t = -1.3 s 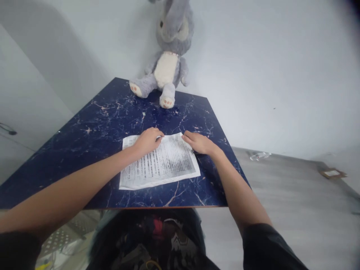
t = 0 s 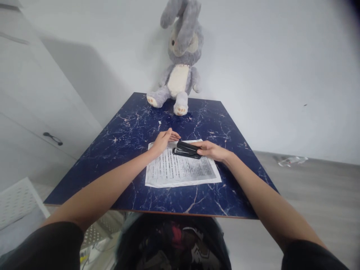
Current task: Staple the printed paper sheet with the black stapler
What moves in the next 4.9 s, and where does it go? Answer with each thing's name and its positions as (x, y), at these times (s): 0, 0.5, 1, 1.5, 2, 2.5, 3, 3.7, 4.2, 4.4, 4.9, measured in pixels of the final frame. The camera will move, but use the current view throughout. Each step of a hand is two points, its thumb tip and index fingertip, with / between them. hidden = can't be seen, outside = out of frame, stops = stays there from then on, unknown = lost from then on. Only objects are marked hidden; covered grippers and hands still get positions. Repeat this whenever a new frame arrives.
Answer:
black stapler: (187, 150) (187, 150) (186, 139) (193, 136) (188, 151) (185, 152) (185, 152) (185, 151) (191, 145) stops
small strip of staples: (160, 122) (160, 122) (160, 122) (160, 122) (160, 122) (160, 122) (164, 125) (172, 129) (180, 140) (179, 141) hidden
left hand: (172, 127)/(179, 137) (172, 126)/(180, 138) (168, 125)/(176, 132) (167, 127)/(170, 128) (185, 147)/(187, 141) (159, 125)/(160, 122) (160, 130)/(163, 126) (174, 131)/(173, 130) (179, 144)/(183, 145) stops
right hand: (196, 153)/(186, 148) (198, 155)/(187, 147) (196, 146)/(185, 140) (197, 142)/(192, 136) (190, 150)/(187, 143) (209, 133)/(207, 131) (209, 136)/(201, 132) (189, 153)/(186, 149) (196, 149)/(194, 145) stops

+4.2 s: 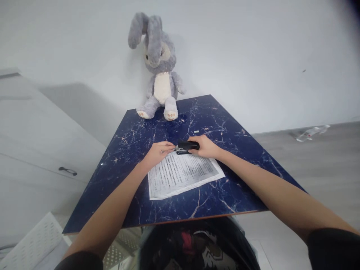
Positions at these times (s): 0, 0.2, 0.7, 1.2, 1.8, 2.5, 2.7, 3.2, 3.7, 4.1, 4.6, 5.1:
black stapler: (187, 147) (188, 148) (188, 148) (188, 148) (188, 144) (197, 156) (226, 150) (202, 128) (162, 144) (190, 158) (219, 144) (218, 146)
printed paper sheet: (183, 172) (183, 172) (183, 172) (183, 172) (183, 172) (188, 169) (216, 160) (203, 142) (164, 158) (180, 167) stops
left hand: (173, 150)/(177, 150) (172, 151)/(178, 151) (174, 151)/(176, 151) (170, 153)/(172, 154) (171, 146)/(172, 143) (158, 140)/(162, 141) (155, 139)/(160, 139) (155, 138)/(160, 139) (147, 141)/(151, 139) (169, 150)/(171, 146) (169, 150)/(176, 147) (171, 148)/(175, 147)
right hand: (191, 151)/(188, 148) (191, 151)/(188, 148) (191, 151)/(188, 148) (191, 151)/(188, 148) (189, 149)/(190, 144) (195, 161)/(189, 155) (222, 153)/(213, 148) (205, 132)/(196, 134) (167, 145)/(159, 147) (187, 162)/(183, 157) (217, 148)/(212, 146) (216, 150)/(211, 150)

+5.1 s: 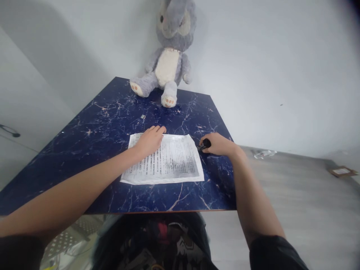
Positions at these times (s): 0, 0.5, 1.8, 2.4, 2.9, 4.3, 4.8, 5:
black stapler: (206, 146) (209, 149) (203, 147) (202, 150) (201, 150) (203, 152) (218, 148) (217, 148)
right hand: (205, 150)/(201, 148) (199, 136)/(199, 142) (193, 142)/(199, 149) (199, 156)/(197, 152) (197, 155)/(197, 152) (192, 132)/(196, 139) (190, 136)/(192, 140) (188, 139)/(191, 140)

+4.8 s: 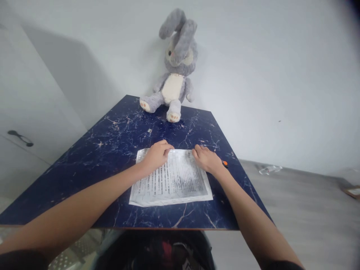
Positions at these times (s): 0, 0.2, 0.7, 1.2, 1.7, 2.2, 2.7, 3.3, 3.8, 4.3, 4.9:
black stapler: (222, 163) (220, 163) (207, 164) (215, 158) (176, 155) (177, 157) (175, 155) (181, 147) (182, 158) (180, 159) (176, 158)
left hand: (167, 149)/(175, 150) (168, 149)/(174, 151) (175, 164)/(176, 155) (171, 156)/(174, 150) (162, 137)/(167, 140) (165, 142)/(172, 145) (160, 140)/(166, 142) (161, 138)/(161, 137) (179, 156)/(177, 151) (171, 150)/(168, 148) (151, 136)/(154, 135)
right hand: (194, 150)/(196, 154) (191, 153)/(194, 154) (197, 144)/(202, 151) (215, 161)/(215, 157) (176, 158)/(180, 157) (186, 156)/(177, 151) (179, 161)/(174, 153) (187, 152)/(181, 145) (179, 162)/(180, 147) (190, 152)/(185, 145) (198, 144)/(198, 139)

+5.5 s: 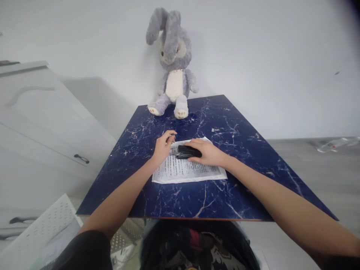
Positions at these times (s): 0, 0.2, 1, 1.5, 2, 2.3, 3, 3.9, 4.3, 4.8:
black stapler: (189, 152) (189, 153) (195, 146) (195, 146) (195, 146) (195, 147) (192, 157) (198, 137) (173, 146) (197, 155)
printed paper sheet: (188, 162) (188, 162) (188, 162) (188, 162) (188, 162) (188, 162) (188, 162) (195, 147) (171, 157) (193, 166)
small strip of staples: (173, 136) (173, 138) (182, 142) hidden hidden hidden hidden hidden hidden hidden
left hand: (173, 136)/(176, 135) (175, 139)/(177, 137) (184, 147)/(185, 147) (184, 147)/(185, 147) (180, 148)/(184, 147) (180, 153)/(181, 148) (169, 136)/(172, 138) (165, 132)/(169, 137) (147, 125)/(152, 131) (176, 144)/(179, 140)
right hand: (189, 156)/(184, 146) (191, 155)/(186, 148) (196, 149)/(193, 143) (196, 149)/(193, 143) (196, 149)/(193, 143) (195, 151)/(191, 145) (193, 161)/(190, 154) (198, 138)/(193, 140) (174, 146)/(167, 148) (197, 163)/(197, 159)

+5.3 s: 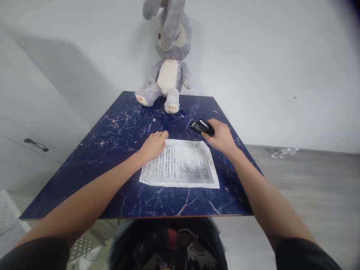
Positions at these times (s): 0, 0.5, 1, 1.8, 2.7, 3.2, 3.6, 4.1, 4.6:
black stapler: (202, 128) (209, 140) (208, 148) (209, 153) (216, 151) (211, 148) (206, 133) (178, 150) (180, 151)
printed paper sheet: (179, 164) (169, 157) (170, 157) (164, 155) (167, 157) stops
left hand: (163, 141)/(167, 140) (162, 136)/(159, 138) (163, 134)/(157, 138) (184, 161)/(188, 151) (192, 173)/(192, 156) (190, 172)/(190, 156) (178, 155)/(183, 149) (165, 136)/(169, 138) (159, 127)/(168, 138)
right hand: (204, 133)/(206, 131) (213, 144)/(209, 141) (211, 155)/(209, 152) (199, 134)/(200, 144) (189, 143)/(190, 145) (213, 155)/(209, 150) (201, 137)/(206, 136) (175, 154)/(177, 151) (188, 159)/(176, 152)

